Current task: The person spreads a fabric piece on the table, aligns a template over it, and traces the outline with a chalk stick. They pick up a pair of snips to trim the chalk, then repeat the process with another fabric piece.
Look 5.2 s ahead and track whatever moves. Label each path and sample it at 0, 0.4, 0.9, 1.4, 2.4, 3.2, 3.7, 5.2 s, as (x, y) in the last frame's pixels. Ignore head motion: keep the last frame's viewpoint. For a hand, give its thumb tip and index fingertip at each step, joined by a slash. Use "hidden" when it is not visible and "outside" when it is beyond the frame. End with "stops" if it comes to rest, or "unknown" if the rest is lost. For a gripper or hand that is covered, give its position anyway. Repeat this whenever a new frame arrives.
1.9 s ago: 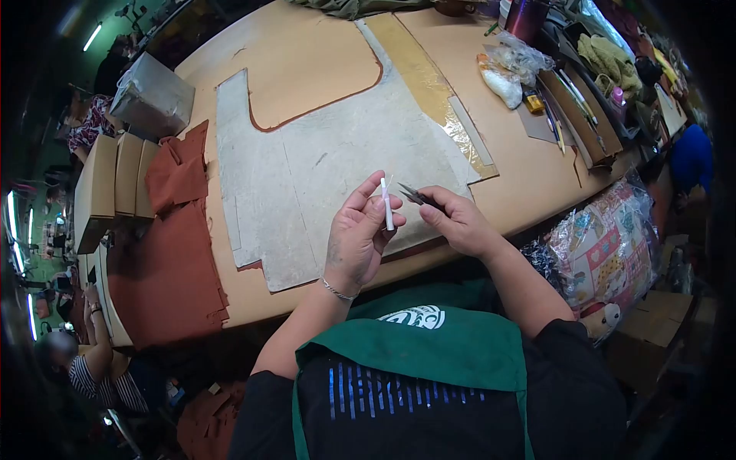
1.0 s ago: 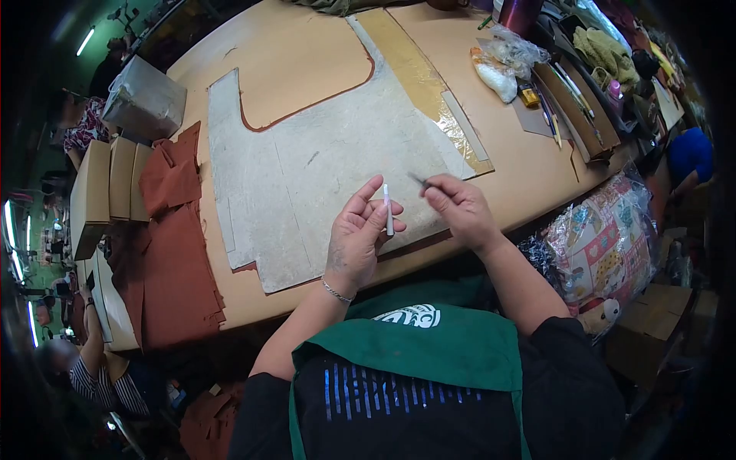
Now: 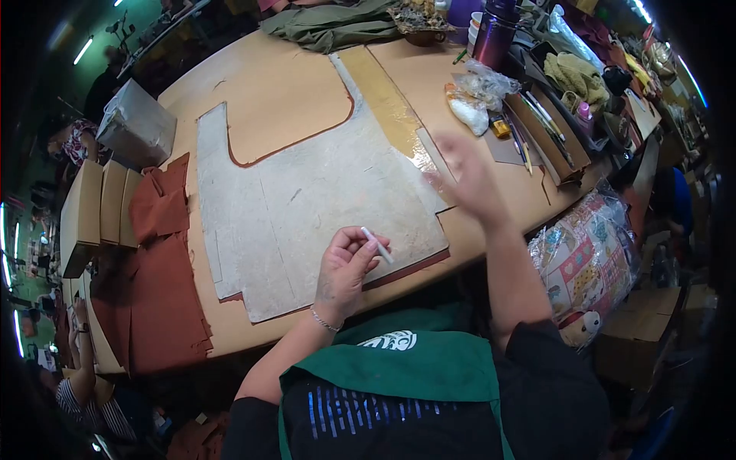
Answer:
white chalk stick: (377, 244) (327, 267) (327, 263) (329, 265) (324, 264) (305, 255) (355, 285) (487, 188)
crumpled clear plastic bag: (488, 84) (475, 79) (476, 82) (529, 89) (537, 94) stops
white and orange plastic packet: (467, 110) (467, 110) (467, 110) (467, 110) (570, 109) (557, 131) (565, 135) (565, 135)
left hand: (371, 243)/(369, 236) (326, 272)/(323, 265) (328, 271)/(326, 264) (330, 273)/(328, 265) (327, 272)/(324, 265) (304, 259)/(304, 250) (347, 284)/(355, 278) (235, 356)/(232, 342)
right hand: (428, 179)/(439, 141) (479, 108)/(480, 77) (481, 84)/(488, 80) (540, 103)/(537, 94) (589, 90)/(586, 86) (563, 123)/(563, 112) (361, 305)/(346, 257) (466, 189)/(464, 181)

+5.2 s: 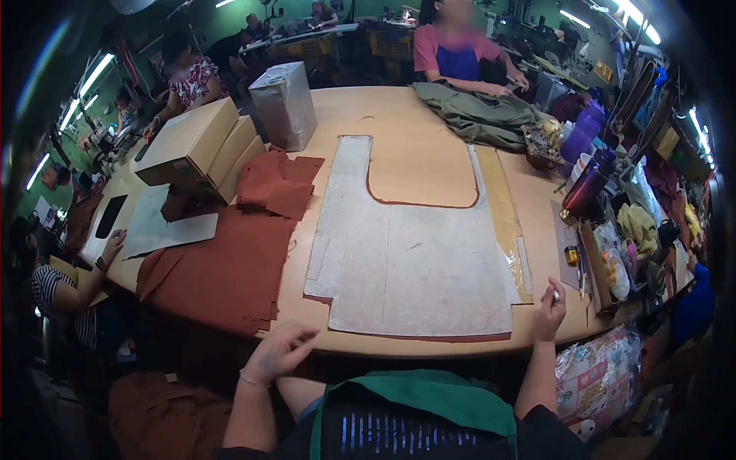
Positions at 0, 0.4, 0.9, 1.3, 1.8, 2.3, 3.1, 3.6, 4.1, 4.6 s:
white chalk stick: (555, 296) (542, 290) (522, 282) (501, 265) (388, 136) (349, 128) (377, 131) (378, 136) (369, 186) (374, 181)
left hand: (310, 347)/(314, 334) (340, 316)/(341, 306) (353, 253)/(354, 249) (361, 174)/(364, 170) (364, 156)/(356, 146) unknown
right hand: (542, 292)/(542, 286) (454, 400)/(444, 394) (513, 277)/(515, 263) (491, 261)/(490, 251) (385, 135)/(384, 142) (345, 124)/(348, 131) (373, 130)/(376, 135) (373, 136)/(377, 138) (364, 185)/(368, 183) (367, 184)/(369, 185)

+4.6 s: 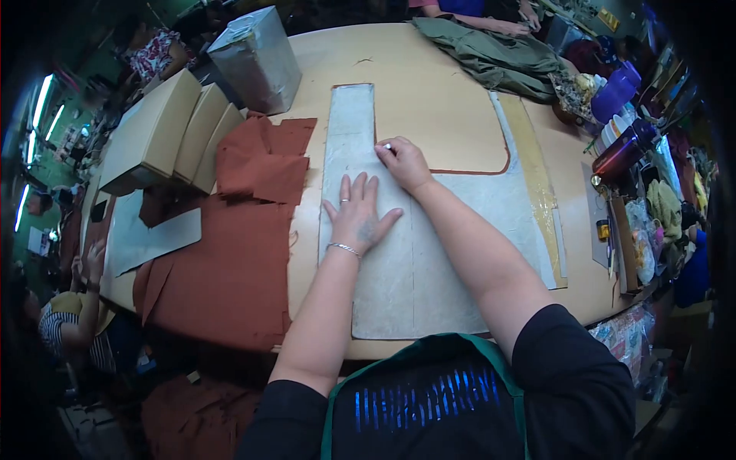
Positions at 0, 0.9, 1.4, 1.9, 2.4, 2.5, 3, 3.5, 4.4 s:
white chalk stick: (385, 146) (518, 153) (545, 166) (493, 164) (535, 127) (545, 138) (537, 135) (537, 135) (540, 153)
left hand: (392, 210)/(372, 181) (399, 214)/(373, 182) (498, 231)/(498, 201) (501, 234)/(499, 202) (498, 224)/(498, 203) (493, 194)/(494, 184) (497, 97)/(498, 88) (492, 96)/(491, 88) (512, 234)/(512, 201)
right hand: (377, 151)/(380, 150) (518, 151)/(517, 160) (546, 159)/(540, 168) (492, 158)/(493, 167) (537, 117)/(530, 126) (550, 124)/(540, 132) (545, 122)/(537, 134) (544, 122)/(536, 133) (545, 139)/(537, 151)

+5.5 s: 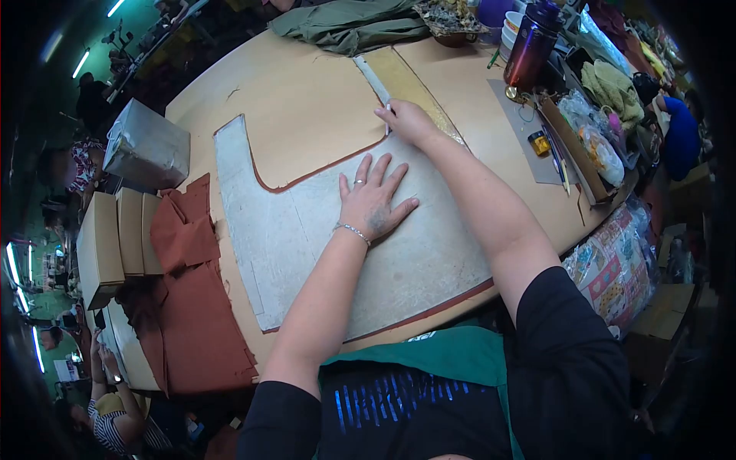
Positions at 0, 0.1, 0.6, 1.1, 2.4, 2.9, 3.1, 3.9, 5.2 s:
white chalk stick: (388, 118) (390, 107) (369, 50) (365, 46) (434, 81) (447, 96) (506, 186) (520, 244) (501, 185)
grey and yellow U-shaped template: (385, 247) (385, 247) (385, 247) (385, 247) (385, 247) (385, 247) (385, 247) (385, 247) (358, 211)
left hand: (415, 203)/(401, 167) (415, 202)/(400, 167) (410, 196)/(401, 163) (387, 89)/(377, 72) (399, 97)/(378, 73) (475, 205)/(455, 156) (473, 206)/(455, 156) (307, 329)/(294, 315) (269, 298)/(247, 290)
right hand: (376, 111)/(387, 117) (377, 101)/(389, 105) (360, 46)/(366, 50) (360, 39)/(366, 48) (424, 77)/(429, 81) (440, 96)/(444, 101) (498, 185)/(502, 188) (521, 236)/(515, 246) (483, 192)/(492, 192)

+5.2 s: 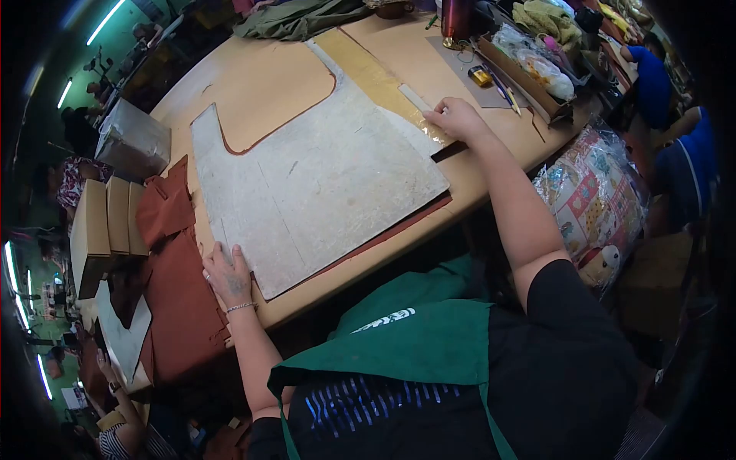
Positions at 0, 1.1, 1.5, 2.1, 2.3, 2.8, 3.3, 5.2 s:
grey and yellow U-shaped template: (322, 172) (341, 167) (344, 159) (356, 156) (355, 154) (355, 165) (351, 174) (307, 201)
rust-brown fabric piece: (374, 240) (234, 217) (199, 277) outside outside stops
left hand: (235, 249)/(216, 245) (240, 233)/(224, 242) (129, 335)/(128, 317) outside outside (198, 260)/(182, 263) (184, 239)/(182, 243) (187, 165)/(190, 162)
right hand: (425, 119)/(436, 120) (454, 111)/(468, 101) (456, 105)/(473, 97) (457, 103)/(476, 97) (456, 104)/(473, 100) (456, 108)/(470, 105) (454, 107)/(469, 106) (327, 193)/(328, 162)

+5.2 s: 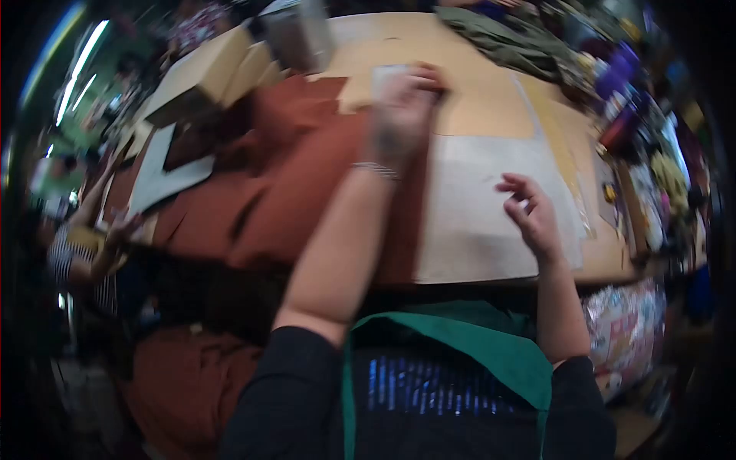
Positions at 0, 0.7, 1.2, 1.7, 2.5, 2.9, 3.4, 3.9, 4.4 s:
rust-brown fabric piece: (322, 195) (478, 212) (604, 156) (675, 160) (586, 227) (616, 244) (613, 189) (594, 162) (586, 137)
left hand: (427, 90)/(430, 91) (377, 219)/(365, 208) (376, 77)/(381, 77) (327, 126)/(340, 127) (394, 158)/(380, 136) (431, 181)/(420, 152) (461, 136)/(450, 125) (542, 107)/(532, 105) (412, 70)/(398, 61)
right hand: (504, 201)/(509, 180) (548, 229)/(564, 225) (618, 110)/(611, 103) (605, 145)/(604, 131) (566, 188)/(576, 186) (568, 186)/(579, 188) (560, 162)/(572, 160) stops

